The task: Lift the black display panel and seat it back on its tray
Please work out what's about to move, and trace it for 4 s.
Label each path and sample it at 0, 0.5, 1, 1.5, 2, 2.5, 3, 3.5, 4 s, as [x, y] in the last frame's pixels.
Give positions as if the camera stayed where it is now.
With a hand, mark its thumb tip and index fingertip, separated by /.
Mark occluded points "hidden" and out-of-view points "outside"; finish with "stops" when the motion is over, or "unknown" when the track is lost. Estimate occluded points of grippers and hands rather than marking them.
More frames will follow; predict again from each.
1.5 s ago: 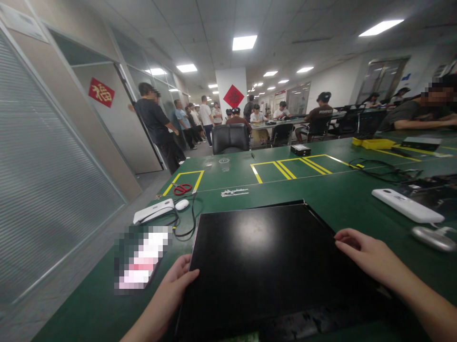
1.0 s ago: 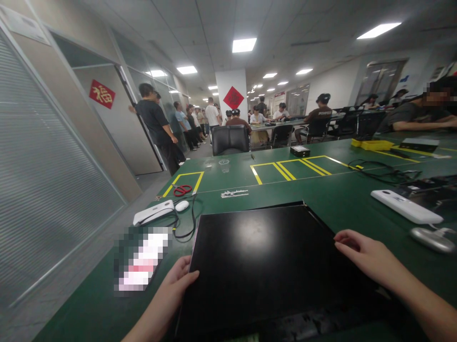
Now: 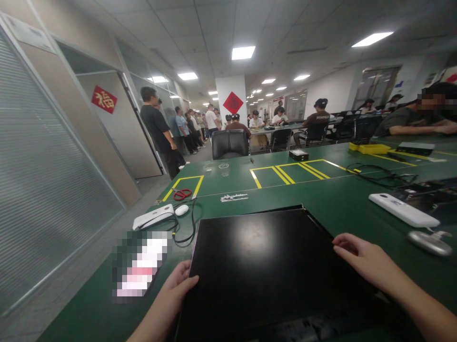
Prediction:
right hand: [335, 245]/[333, 247] [336, 246]/[334, 247] [336, 245]/[334, 247] [334, 258]/[329, 247] [362, 303]/[325, 244] [369, 302]/[325, 245] [368, 302]/[325, 245] [369, 304]/[325, 245] [376, 303]/[326, 248]

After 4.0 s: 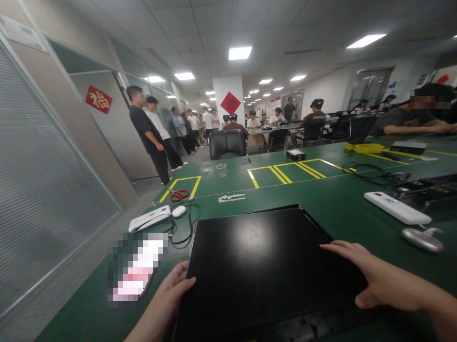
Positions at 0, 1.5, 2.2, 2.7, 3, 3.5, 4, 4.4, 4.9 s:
left hand: [200, 276]/[198, 263] [200, 274]/[197, 256] [200, 273]/[195, 254] [195, 267]/[194, 253] [194, 272]/[193, 260] [194, 274]/[193, 264] [196, 277]/[194, 265] [200, 301]/[205, 271] [190, 341]/[209, 284]
right hand: [370, 300]/[322, 247] [329, 249]/[324, 245] stops

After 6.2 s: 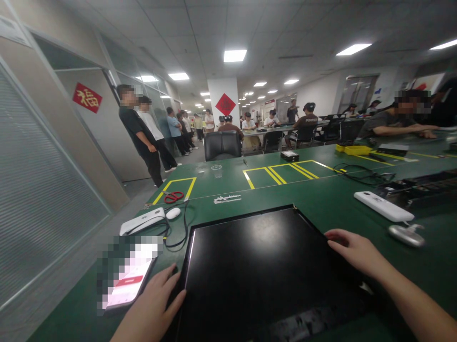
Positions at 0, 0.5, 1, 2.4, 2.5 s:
black display panel: [258, 270] [257, 268] [254, 265] stops
left hand: [183, 288]/[182, 273] [179, 284]/[186, 267] [181, 273]/[180, 258] unknown

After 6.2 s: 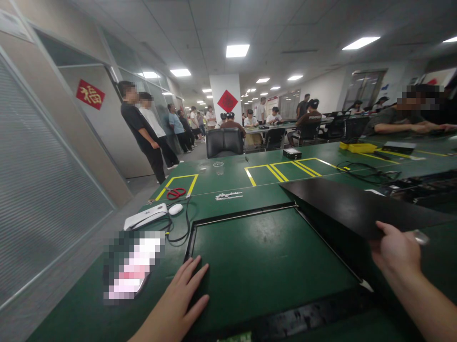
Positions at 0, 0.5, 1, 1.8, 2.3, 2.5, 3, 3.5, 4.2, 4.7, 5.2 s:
black display panel: [353, 209] [351, 205] [347, 203] [305, 221] [280, 232] [273, 238] [247, 251] [240, 256] stops
left hand: [201, 292]/[207, 266] [202, 292]/[209, 266] [202, 292]/[210, 266] [199, 285]/[207, 264] [168, 250]/[185, 245] [174, 258]/[187, 244] [170, 259]/[173, 243] [168, 261]/[170, 245] [170, 262]/[169, 247] stops

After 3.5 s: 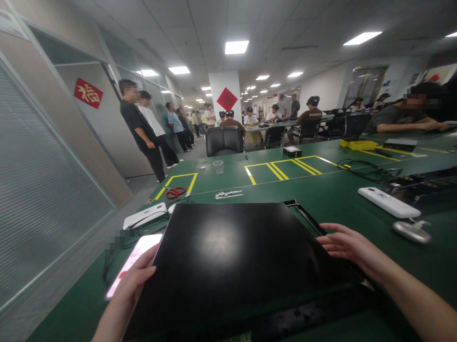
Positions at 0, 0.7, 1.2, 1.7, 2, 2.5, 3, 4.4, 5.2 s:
black display panel: [236, 256] [236, 256] [237, 255] [237, 256] [238, 256] [238, 256] [238, 256] [245, 259] [252, 260]
left hand: [161, 263]/[163, 246] [162, 264]/[162, 249] [164, 266]/[164, 249] [163, 267]/[164, 250] [165, 269]/[165, 251] [166, 270]/[166, 251] [166, 271]/[166, 253] [173, 267]/[174, 250] [185, 268]/[186, 249]
right hand: [324, 234]/[319, 226] [325, 234]/[321, 227] [325, 232]/[324, 227] [326, 232]/[324, 228] [325, 232]/[323, 228] [325, 232]/[324, 229] [325, 233]/[324, 229] [328, 231]/[328, 232] [328, 236]/[328, 238]

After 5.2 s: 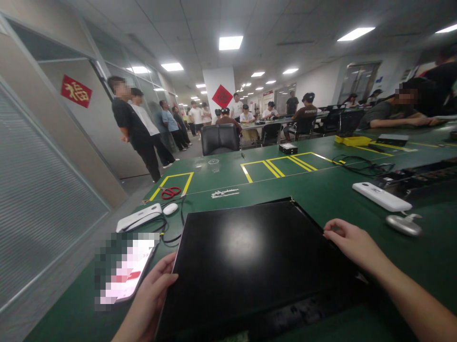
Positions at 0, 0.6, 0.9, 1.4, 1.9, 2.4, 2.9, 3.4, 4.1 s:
left hand: [183, 270]/[183, 251] [186, 274]/[185, 253] [185, 275]/[184, 255] [186, 271]/[184, 256] [188, 270]/[186, 255] [185, 270]/[184, 251] [182, 269]/[182, 250] [177, 270]/[180, 259] [184, 273]/[185, 263]

